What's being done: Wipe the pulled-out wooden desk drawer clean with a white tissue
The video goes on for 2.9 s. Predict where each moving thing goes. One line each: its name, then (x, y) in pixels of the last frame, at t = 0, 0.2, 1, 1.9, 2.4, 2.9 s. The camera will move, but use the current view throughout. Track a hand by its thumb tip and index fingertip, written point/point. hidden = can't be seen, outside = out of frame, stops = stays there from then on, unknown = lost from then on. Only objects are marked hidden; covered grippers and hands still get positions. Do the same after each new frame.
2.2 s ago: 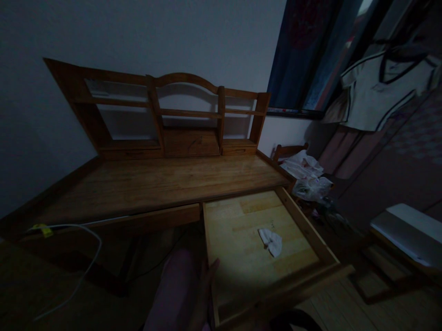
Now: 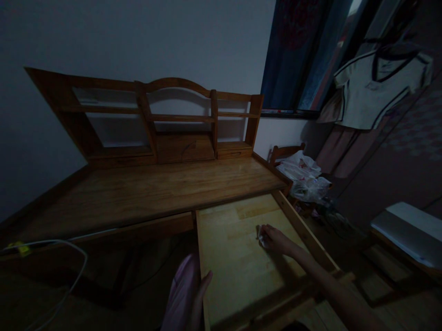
white tissue: (262, 239) (262, 239) (236, 244) (215, 322) (244, 303) hidden
right hand: (263, 242)/(261, 237) (263, 241)/(261, 237) (241, 247)/(239, 244) (218, 320)/(215, 324) (248, 303)/(248, 305) unknown

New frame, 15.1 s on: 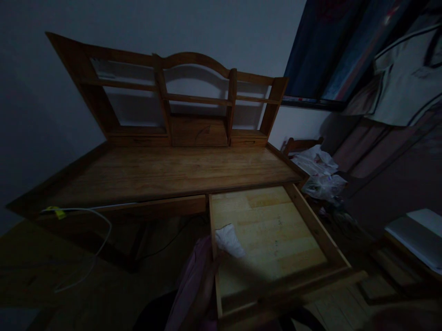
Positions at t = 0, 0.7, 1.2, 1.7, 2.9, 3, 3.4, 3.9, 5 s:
white tissue: (229, 241) (221, 241) (223, 232) (223, 229) (229, 219) (224, 226) (225, 241) hidden (324, 260)

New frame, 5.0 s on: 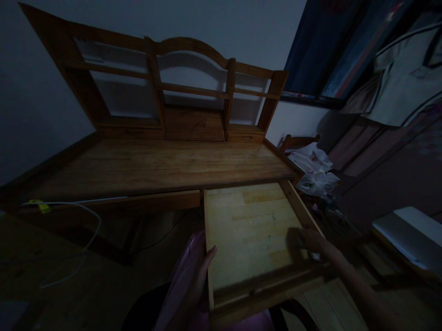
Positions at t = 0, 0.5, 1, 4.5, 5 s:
white tissue: (314, 254) (278, 222) (253, 224) (223, 258) (274, 210)
right hand: (303, 242)/(298, 238) (277, 223)/(277, 222) (255, 228)/(251, 224) (231, 265)/(228, 267) (275, 217)/(273, 215)

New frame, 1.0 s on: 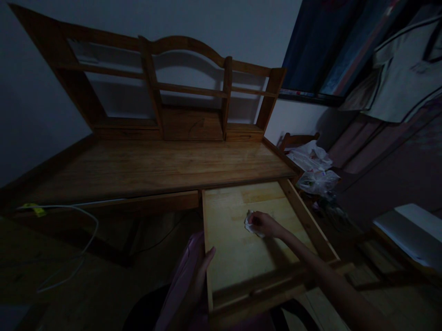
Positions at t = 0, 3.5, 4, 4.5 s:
white tissue: (252, 223) (222, 259) (273, 209) (294, 232)
right hand: (254, 228)/(250, 224) (230, 266)/(226, 268) (275, 216)/(272, 214) (293, 232)/(290, 230)

